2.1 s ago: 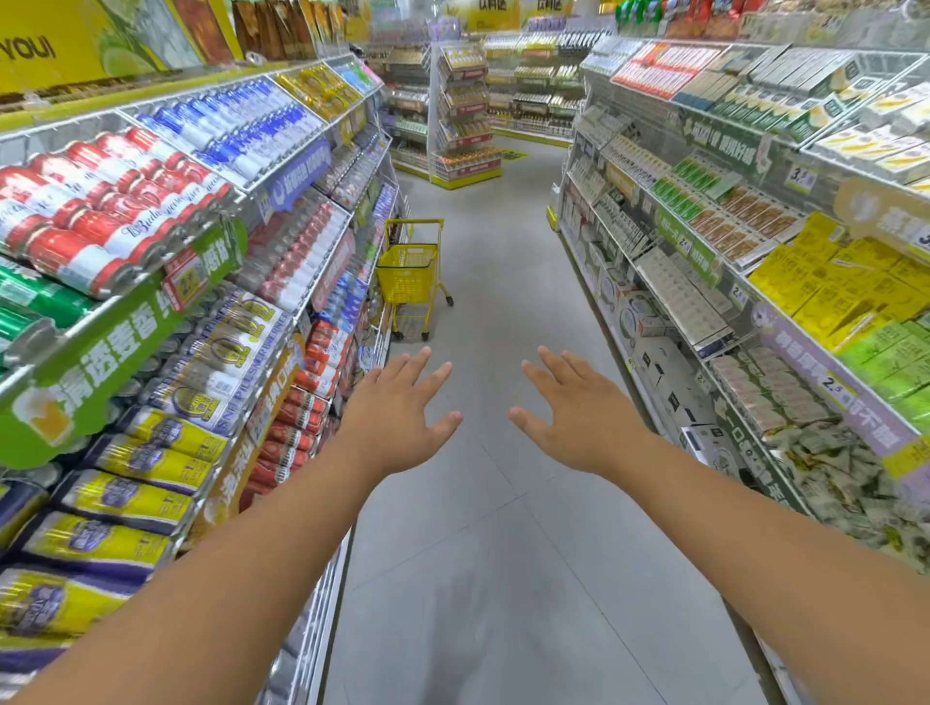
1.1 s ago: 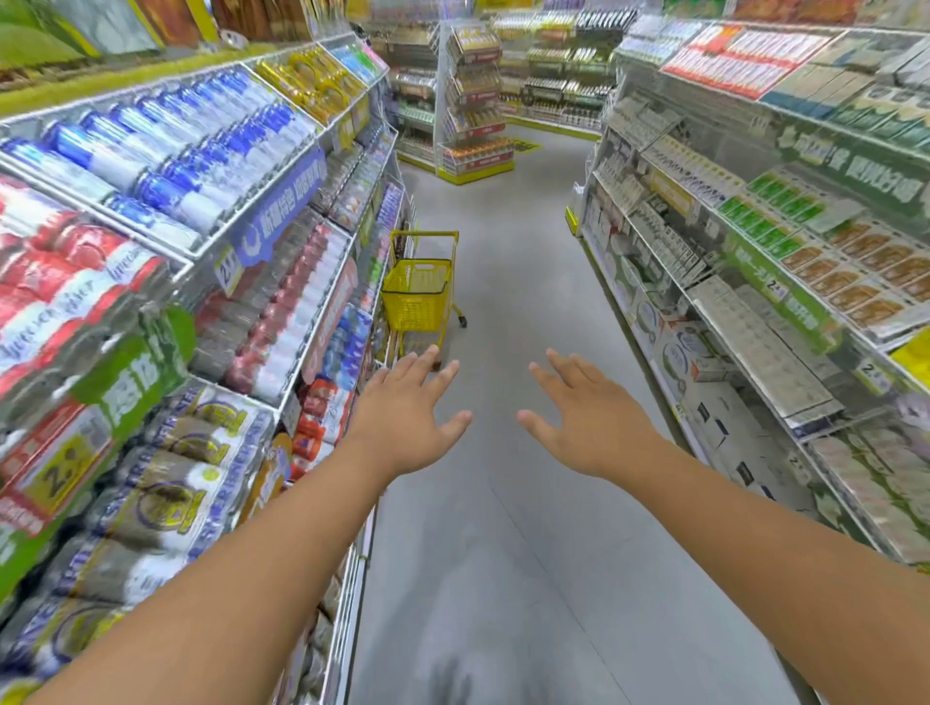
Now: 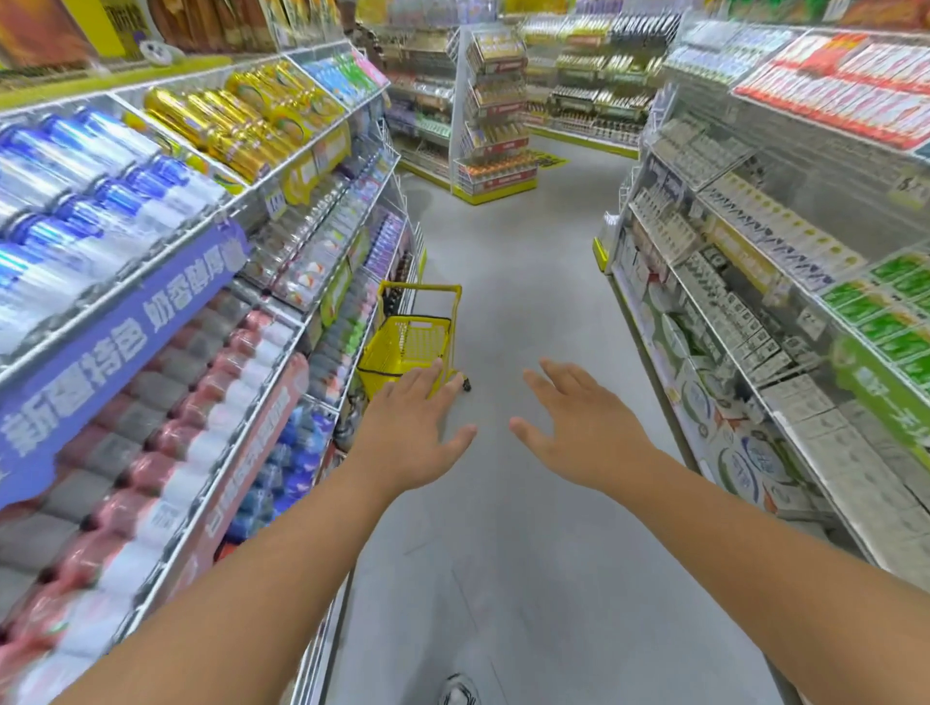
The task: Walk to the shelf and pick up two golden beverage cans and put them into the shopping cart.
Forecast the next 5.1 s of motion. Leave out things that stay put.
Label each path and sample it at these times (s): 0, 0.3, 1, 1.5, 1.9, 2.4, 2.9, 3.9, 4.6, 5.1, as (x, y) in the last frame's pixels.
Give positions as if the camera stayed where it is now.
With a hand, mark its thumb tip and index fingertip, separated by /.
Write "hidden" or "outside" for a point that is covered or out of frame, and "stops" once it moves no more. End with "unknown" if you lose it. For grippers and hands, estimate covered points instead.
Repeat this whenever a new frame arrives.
left hand: (469, 418)/(455, 368) (447, 333)/(438, 304) (468, 234)/(458, 216) (456, 211)/(445, 198) (423, 186)/(412, 178) (375, 181)/(356, 172) (358, 185)/(330, 178) (352, 181)/(318, 175) (301, 142)/(265, 139) (254, 142)/(219, 150)
right hand: (512, 409)/(527, 357) (476, 324)/(491, 288) (490, 228)/(496, 209) (471, 200)/(474, 186) (434, 172)/(437, 165) (381, 170)/(373, 160) (366, 168)/(345, 159) (362, 169)/(337, 158) (322, 123)/(291, 114) (235, 96)/(227, 110)

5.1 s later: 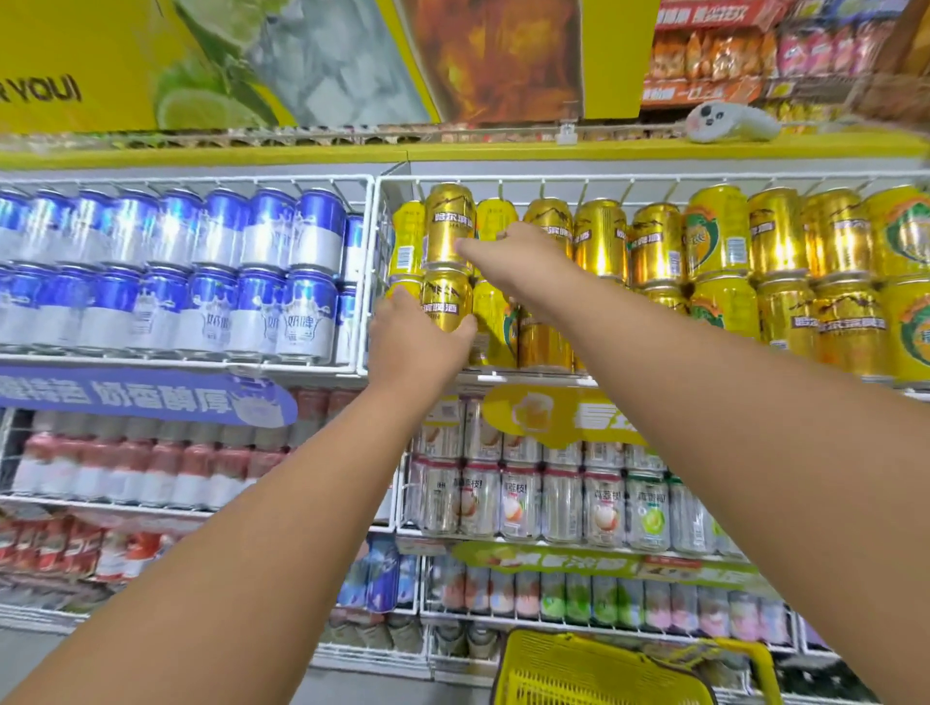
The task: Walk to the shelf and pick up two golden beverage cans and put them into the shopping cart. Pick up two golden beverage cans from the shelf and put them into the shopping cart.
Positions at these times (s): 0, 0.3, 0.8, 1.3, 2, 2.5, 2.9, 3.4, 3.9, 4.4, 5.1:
golden beer can: (446, 299) (445, 293) (450, 301) (446, 293) (554, 411) (629, 625) outside outside outside outside outside
golden beer can: (449, 224) (446, 221) (450, 205) (457, 204) (674, 385) (708, 649) outside outside outside outside outside
left hand: (472, 315)/(404, 296) (472, 309)/(409, 301) (410, 309)/(407, 300) (480, 304)/(433, 306) (583, 405)/(556, 399) (654, 636)/(634, 619) outside outside outside outside (622, 693)/(595, 633)
right hand: (460, 239)/(490, 250) (440, 222)/(464, 230) (417, 239)/(455, 232) (431, 217)/(452, 220) (669, 412)/(670, 394) (705, 673)/(713, 664) outside outside outside outside outside/(684, 669)

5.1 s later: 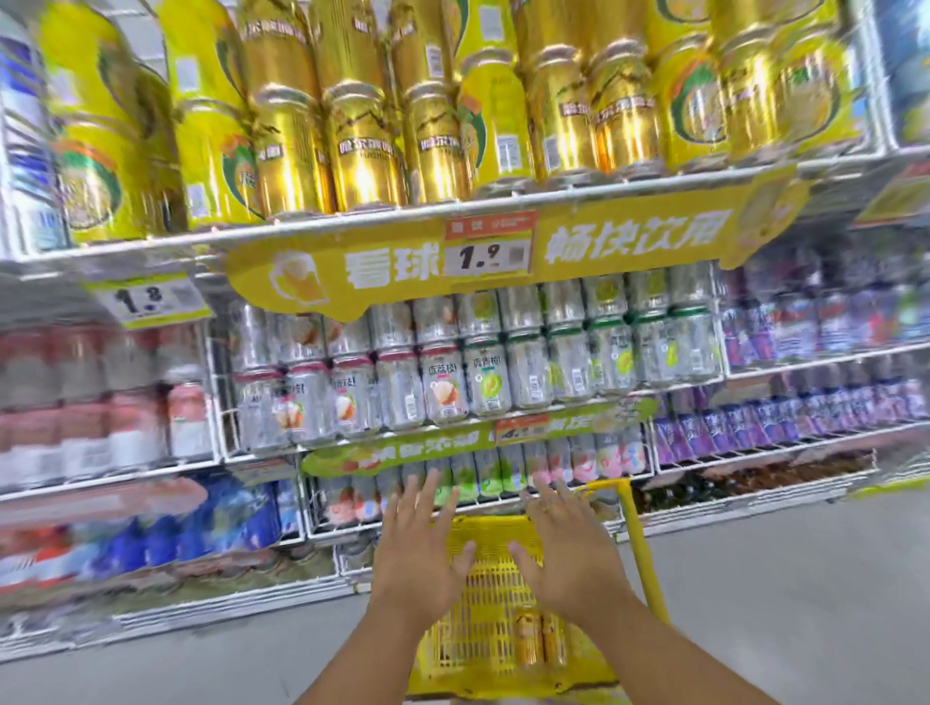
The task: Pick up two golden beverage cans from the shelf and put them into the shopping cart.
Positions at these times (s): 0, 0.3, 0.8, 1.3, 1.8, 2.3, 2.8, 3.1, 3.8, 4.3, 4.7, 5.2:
golden beer can: (276, 47) (276, 47) (276, 47) (276, 47) (276, 47) (276, 47) (277, 21) (280, 21) (279, 17) (285, 29) (284, 31) (272, 19)
left hand: (470, 548)/(448, 504) (446, 526)/(423, 468) (411, 435)/(374, 346) (435, 266)/(364, 189) (337, 143)/(259, 82) (294, 50)/(197, 3) (322, 55)/(257, 48) (304, 51)/(243, 36) (315, 29)/(257, 48) (324, 54)/(270, 52) (327, 46)/(265, 49) (315, 12)/(256, 30)
right hand: (513, 551)/(530, 512) (502, 530)/(521, 465) (470, 449)/(493, 343) (523, 276)/(543, 174) (396, 146)/(425, 60) (311, 30)/(381, 6) (330, 33)/(355, 37) (320, 42)/(346, 27) (304, 8)/(350, 20) (304, 24)/(357, 28) (302, 31)/(360, 22) (299, 13)/(364, 18)

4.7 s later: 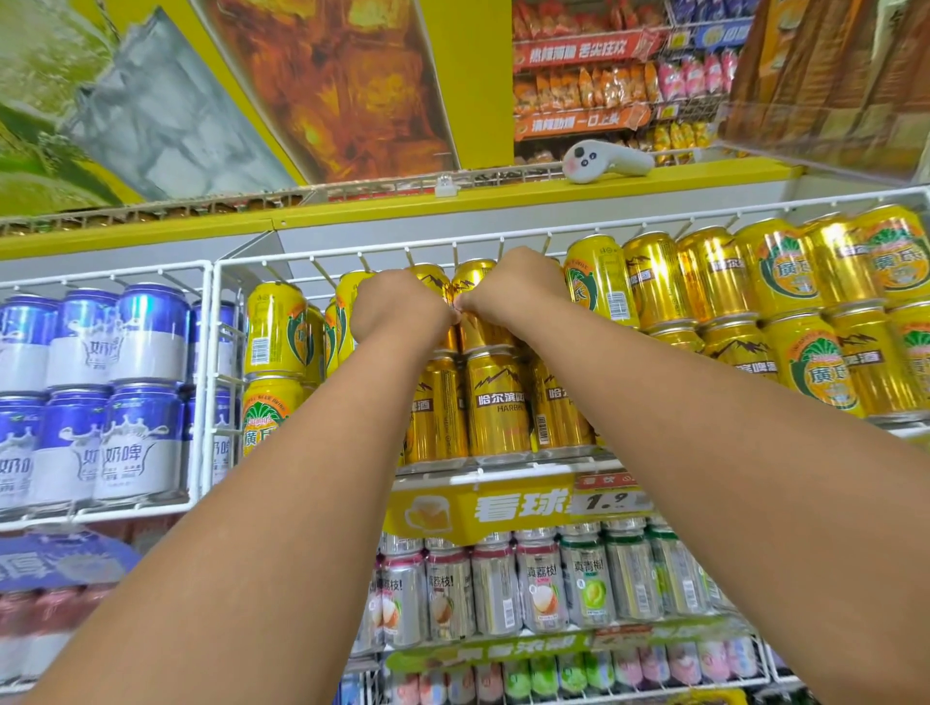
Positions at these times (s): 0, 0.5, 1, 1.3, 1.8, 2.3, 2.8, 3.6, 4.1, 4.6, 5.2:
golden beer can: (432, 294) (428, 296) (410, 299) (410, 294) (474, 393) (571, 634) outside outside outside outside outside
golden beer can: (478, 304) (483, 296) (474, 294) (477, 294) (553, 385) (701, 622) outside outside outside outside outside
left hand: (466, 306)/(412, 304) (464, 290)/(414, 303) (445, 288)/(398, 302) (440, 290)/(383, 276) (515, 391)/(453, 350) (604, 644)/(527, 582) outside outside outside outside outside
right hand: (450, 301)/(496, 290) (450, 291)/(497, 282) (442, 282)/(494, 278) (451, 278)/(506, 292) (538, 381)/(588, 338) (701, 657)/(691, 591) outside outside outside outside outside

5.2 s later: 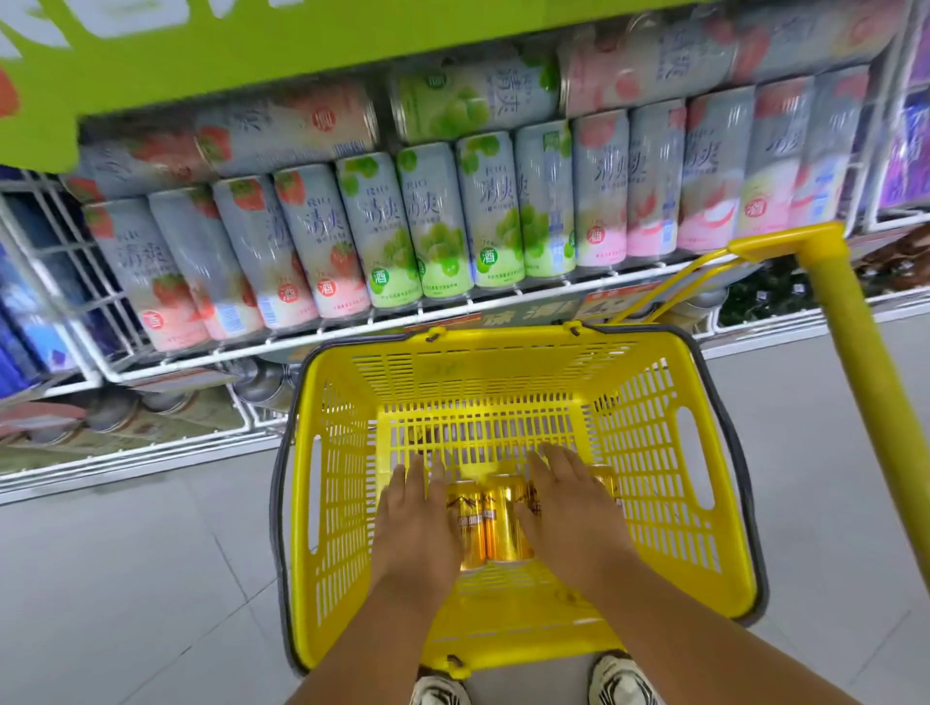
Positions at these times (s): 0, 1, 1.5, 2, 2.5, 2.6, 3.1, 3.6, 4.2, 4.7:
left hand: (455, 500)/(436, 447) (408, 594)/(315, 440) unknown
right hand: (516, 497)/(531, 449) (623, 603)/(640, 398) unknown

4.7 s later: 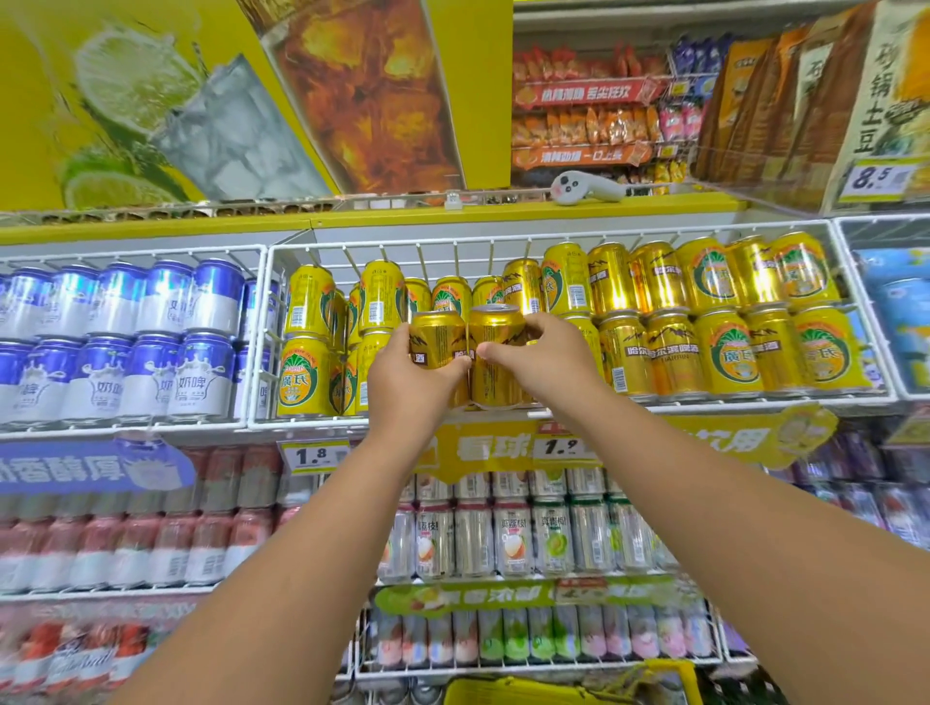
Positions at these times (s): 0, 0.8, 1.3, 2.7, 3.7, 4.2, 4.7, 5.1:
golden beer can: (439, 356) (497, 604) outside outside outside outside stops
golden beer can: (497, 355) (585, 617) outside outside outside outside stops
left hand: (468, 353)/(430, 332) (525, 600)/(475, 554) outside outside outside outside outside (598, 703)/(573, 640)
right hand: (481, 344)/(505, 339) (573, 612)/(582, 593) outside outside outside outside outside (634, 704)/(633, 647)

